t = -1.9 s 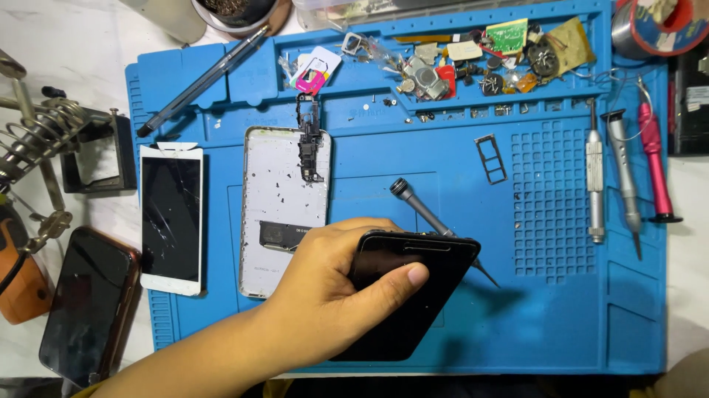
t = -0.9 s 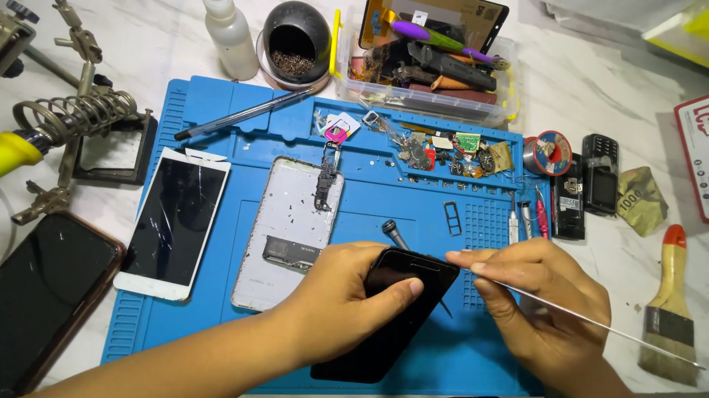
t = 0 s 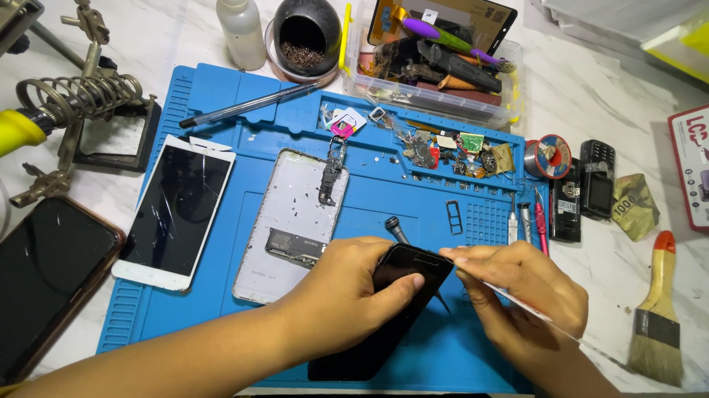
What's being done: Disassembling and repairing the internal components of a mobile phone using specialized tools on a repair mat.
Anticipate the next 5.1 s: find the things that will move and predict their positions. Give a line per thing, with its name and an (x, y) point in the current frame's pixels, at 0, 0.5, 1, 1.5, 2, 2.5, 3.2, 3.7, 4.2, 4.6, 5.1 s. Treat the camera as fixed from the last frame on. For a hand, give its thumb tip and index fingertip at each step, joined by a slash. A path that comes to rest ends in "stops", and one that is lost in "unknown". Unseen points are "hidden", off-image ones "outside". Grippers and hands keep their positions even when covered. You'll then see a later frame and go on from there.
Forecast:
black smartphone with exposed internals: (382, 314) (379, 318) (384, 319) (397, 325) (405, 327) (402, 317) (400, 318) (401, 318) (398, 321) stops
flat metal opening tool with red and white label: (539, 316) (495, 331) (506, 331) (543, 343) (577, 353) (583, 253) (573, 253) (566, 250) (576, 288) (584, 322) (570, 337)
left hand: (418, 279)/(394, 291) (416, 281)/(393, 291) (420, 287)/(393, 296) (430, 302)/(425, 294) (436, 306)/(434, 293) (432, 294)/(434, 283) (431, 292)/(432, 285) (430, 292)/(429, 286) (428, 285)/(429, 279) (432, 294)/(437, 287) (429, 291)/(432, 289)
right hand: (464, 275)/(456, 263) (452, 269)/(447, 271) (459, 281)/(460, 278) (478, 284)/(473, 285) (498, 303)/(509, 294) (515, 275)/(525, 258) (504, 274)/(523, 258) (506, 275)/(527, 251) (511, 277)/(537, 263) (500, 285)/(512, 280) (495, 297)/(501, 293)

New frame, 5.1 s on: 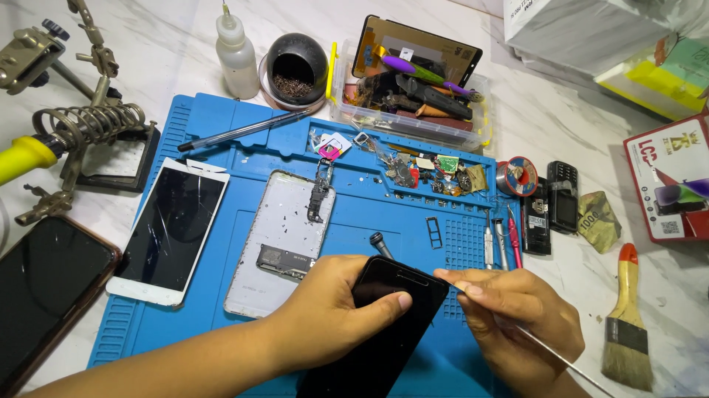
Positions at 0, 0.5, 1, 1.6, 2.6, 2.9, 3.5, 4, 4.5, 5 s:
black smartphone with exposed internals: (377, 332) (373, 332) (373, 334) (376, 334) (376, 337) (375, 338) (376, 341) (377, 344) (378, 331) (394, 309)
flat metal opening tool with red and white label: (528, 335) (505, 338) (506, 340) (508, 334) (521, 333) (519, 333) (481, 343) (476, 348) (540, 333) (514, 296)
left hand: (407, 300)/(411, 299) (404, 301)/(410, 304) (405, 304)/(406, 308) (404, 305)/(406, 307) (406, 310)/(394, 318) (405, 311)/(392, 320) (405, 316)/(385, 326) (408, 320)/(387, 327) (406, 301)/(410, 302) (398, 284)/(399, 268)
right hand: (465, 303)/(469, 298) (454, 310)/(451, 300) (448, 307)/(450, 302) (451, 303)/(451, 298) (454, 307)/(462, 299) (451, 304)/(459, 299) (437, 311)/(437, 307) (436, 311)/(440, 312) (479, 303)/(495, 297) (452, 268)/(467, 263)

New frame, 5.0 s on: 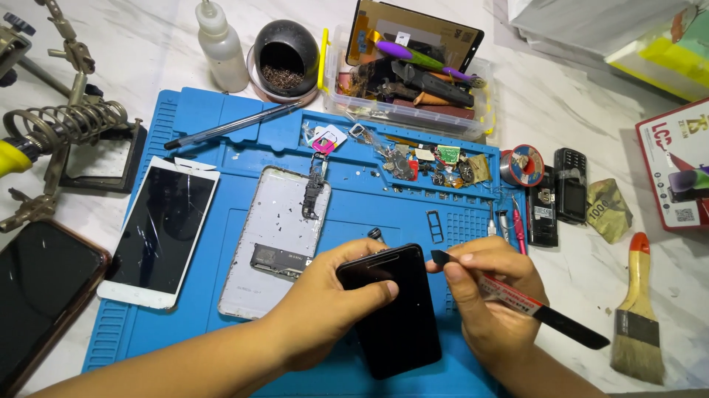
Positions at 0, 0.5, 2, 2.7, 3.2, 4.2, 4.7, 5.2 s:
black smartphone with exposed internals: (392, 312) (383, 310) (379, 299) (379, 299) (377, 301) (383, 303) (397, 304) (403, 306)
flat metal opening tool with red and white label: (518, 300) (505, 297) (483, 313) (480, 314) (482, 315) (518, 315) (540, 318) (542, 319)
left hand: (396, 286)/(397, 269) (383, 267)/(390, 267) (382, 245)/(373, 256) (382, 245)/(373, 256) (381, 246)/(373, 257) (378, 246)/(372, 256) (365, 227)/(363, 240) (368, 225)/(362, 241)
right hand: (452, 269)/(468, 264) (441, 268)/(452, 265) (426, 286)/(448, 283) (425, 286)/(447, 283) (425, 287)/(446, 284) (463, 284)/(491, 284) (484, 291)/(509, 289) (484, 292)/(509, 290)

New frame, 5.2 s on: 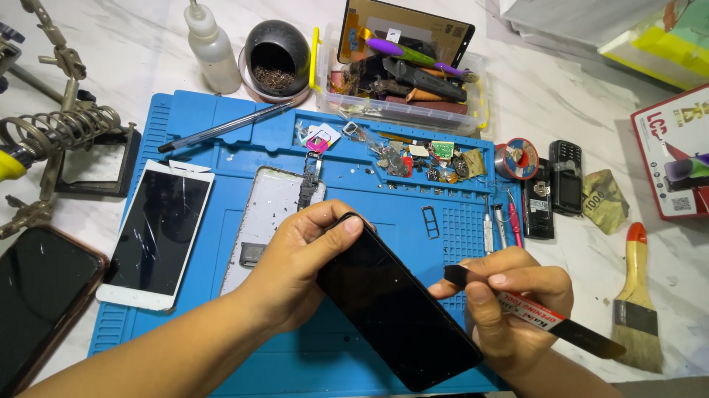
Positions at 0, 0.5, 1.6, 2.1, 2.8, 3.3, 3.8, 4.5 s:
black smartphone with exposed internals: (395, 303) (396, 302) (393, 321) (391, 320) (395, 322) (396, 327) (395, 340) (398, 339)
flat metal opening tool with red and white label: (533, 313) (533, 309) (473, 329) (452, 340) (443, 342) (446, 344) (451, 356) (461, 359)
left hand: (358, 223)/(354, 239) (365, 265)/(359, 227) (403, 323)/(404, 303) (404, 323)/(402, 303) (410, 333)/(404, 309) (414, 336)/(409, 320) (417, 347)/(412, 330) (419, 351)/(410, 325)
right hand: (475, 287)/(499, 284) (470, 277)/(495, 276) (462, 354)/(476, 336) (442, 339)/(462, 360) (433, 348)/(455, 363) (439, 352)/(463, 369) (445, 368)/(474, 381) (453, 363)/(483, 374)

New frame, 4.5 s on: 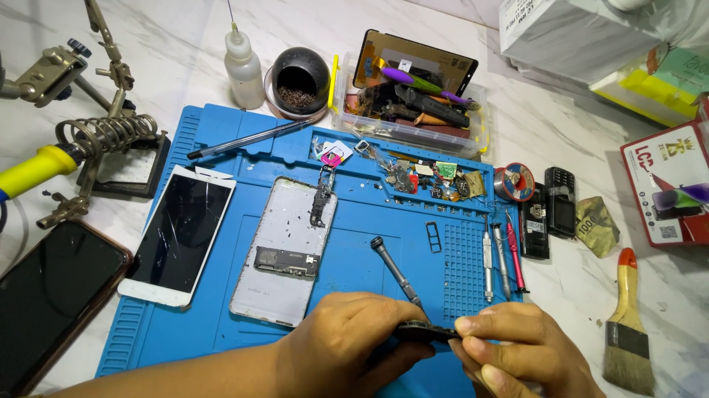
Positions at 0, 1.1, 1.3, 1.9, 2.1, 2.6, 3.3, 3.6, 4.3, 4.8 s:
black smartphone with exposed internals: (412, 336) (394, 317) (393, 316) (382, 322) (380, 325) (379, 324) (381, 324) (388, 323) (406, 321) (424, 341)
flat metal opening tool with red and white label: (468, 360) (549, 333) (546, 332) (502, 338) (482, 337) (498, 333) (517, 309) (523, 298) (535, 297) (562, 321)
left hand: (432, 348)/(424, 323) (410, 298)/(407, 284) (411, 297)/(408, 285) (405, 296)/(404, 286) (402, 296)/(392, 295) (404, 295)/(394, 293) (404, 296)/(395, 296) (407, 298)/(404, 293) (414, 315)/(411, 299) (429, 346)/(424, 328)
right hand: (459, 367)/(490, 370) (474, 303)/(485, 295) (469, 301)/(480, 295) (454, 310)/(455, 301) (441, 306)/(441, 297) (446, 301)/(450, 300) (449, 290)/(459, 284) (456, 289)/(468, 281) (473, 300)/(482, 291) (493, 330)/(505, 320)

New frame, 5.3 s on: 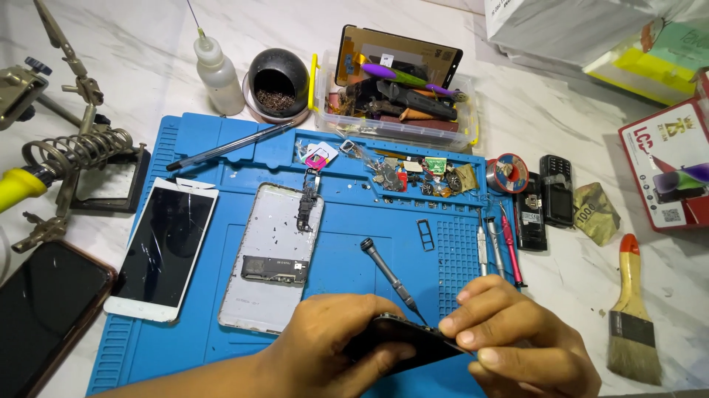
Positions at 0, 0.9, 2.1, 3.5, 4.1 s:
black smartphone with exposed internals: (401, 344) (391, 343) (397, 343) (274, 351) (270, 356)
flat metal opening tool with red and white label: (468, 352) (466, 357) (539, 353) (490, 307) (478, 306)
left hand: (406, 348)/(405, 331) (406, 349)/(399, 325) (401, 347)/(397, 322) (340, 250)/(335, 312) (339, 253)/(329, 322)
right hand: (473, 368)/(484, 360) (491, 375)/(489, 377) (479, 343)/(492, 348) (481, 305)/(493, 308) (468, 310)/(480, 307)

